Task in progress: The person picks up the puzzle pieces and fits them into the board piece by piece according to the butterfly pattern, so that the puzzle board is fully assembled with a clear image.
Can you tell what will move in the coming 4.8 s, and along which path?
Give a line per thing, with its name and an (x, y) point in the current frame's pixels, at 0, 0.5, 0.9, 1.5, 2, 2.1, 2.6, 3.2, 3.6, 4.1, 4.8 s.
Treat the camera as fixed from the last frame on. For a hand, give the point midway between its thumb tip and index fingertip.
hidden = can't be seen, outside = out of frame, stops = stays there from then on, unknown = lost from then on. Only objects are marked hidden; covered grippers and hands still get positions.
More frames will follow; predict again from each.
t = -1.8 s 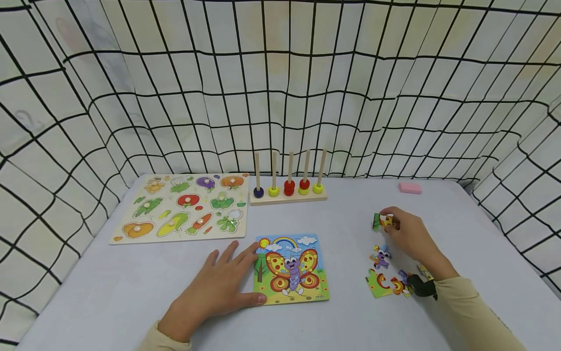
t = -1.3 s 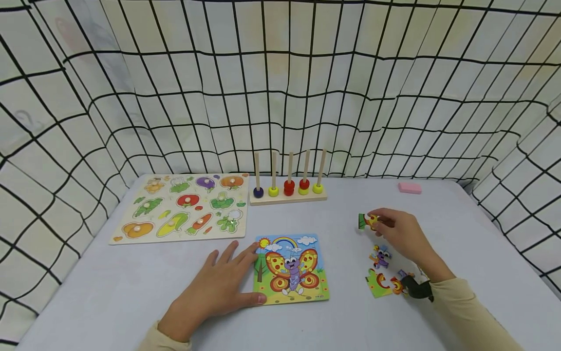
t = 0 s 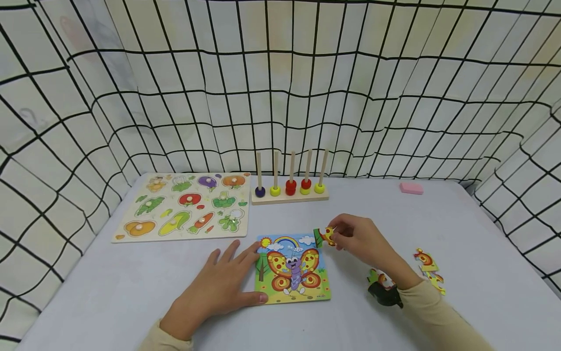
puzzle piece with green tree and yellow wing: (324, 237) (299, 245) (281, 257) (271, 261) stops
right hand: (319, 234) (298, 242) (283, 251) (271, 255) (269, 258) (269, 259) (271, 260) (266, 267) (267, 261) (266, 260) (281, 249)

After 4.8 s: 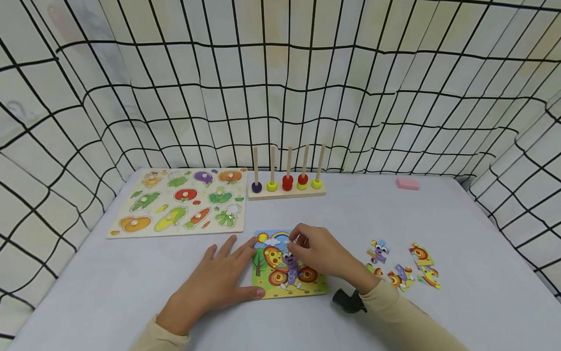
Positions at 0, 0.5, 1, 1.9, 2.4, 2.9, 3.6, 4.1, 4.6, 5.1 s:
puzzle piece with purple butterfly face: (378, 252) (378, 252) (378, 252) (378, 252) (383, 248) (383, 248) (379, 247) (374, 241) (363, 239) (335, 242)
right hand: (278, 244) (294, 240) (314, 237) (352, 237) (359, 252) (359, 255) (356, 251) (362, 238) (350, 232) (324, 233)

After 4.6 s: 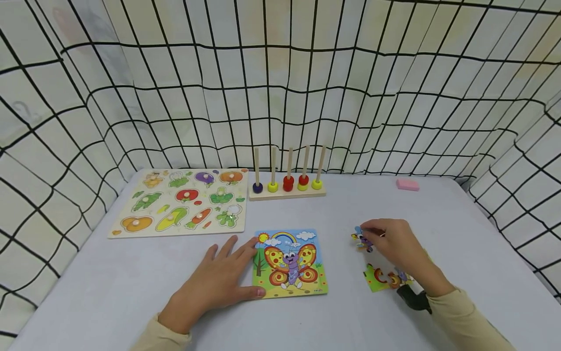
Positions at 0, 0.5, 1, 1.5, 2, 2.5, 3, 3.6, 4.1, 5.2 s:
puzzle piece with purple butterfly face: (363, 239) (335, 242) (313, 249) (296, 255) (292, 259) stops
right hand: (350, 232) (324, 234) (303, 242) (289, 245) (281, 249) (280, 251) (280, 249) (279, 251) (279, 252) (313, 239)

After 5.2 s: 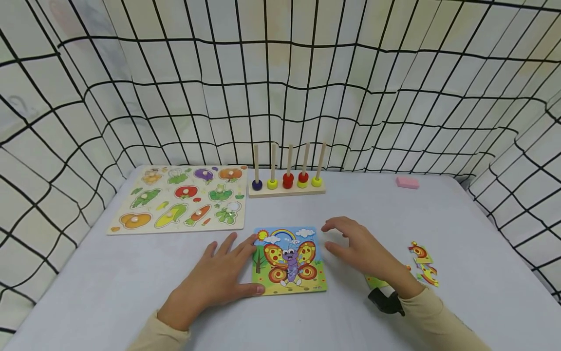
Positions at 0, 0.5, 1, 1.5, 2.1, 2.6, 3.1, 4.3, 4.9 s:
right hand: (313, 237) (335, 229) (363, 214) (384, 213) (389, 227) (396, 242) (410, 255) (419, 271) (415, 274)

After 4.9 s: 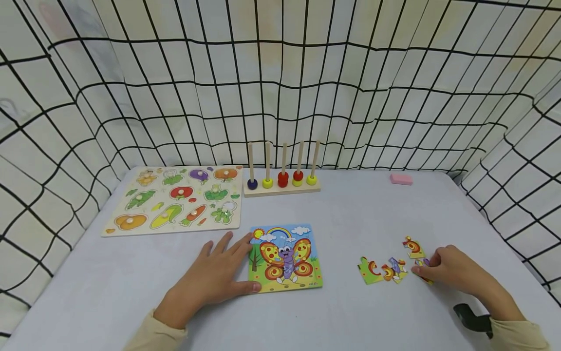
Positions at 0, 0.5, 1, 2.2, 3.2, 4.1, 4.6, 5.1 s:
puzzle piece with yellow spotted wing: (423, 270) (424, 265) (423, 252) (370, 239) (323, 243) (306, 250) stops
right hand: (410, 268) (410, 265) (408, 251) (358, 238) (312, 241) (291, 250) (289, 249) (289, 246)

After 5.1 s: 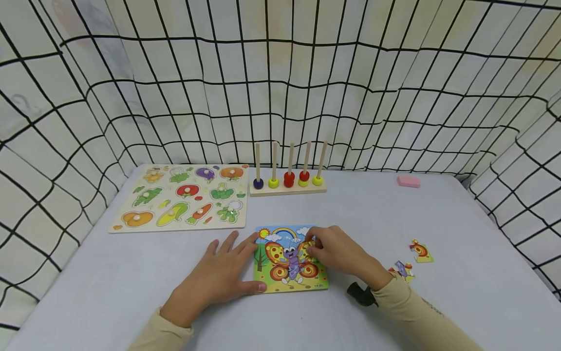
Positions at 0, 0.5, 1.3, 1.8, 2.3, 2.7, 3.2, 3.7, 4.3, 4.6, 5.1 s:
right hand: (295, 246) (295, 246) (296, 247) (297, 249) (302, 250) (316, 244) (341, 240) (353, 247) (359, 267) (358, 271) (358, 274)

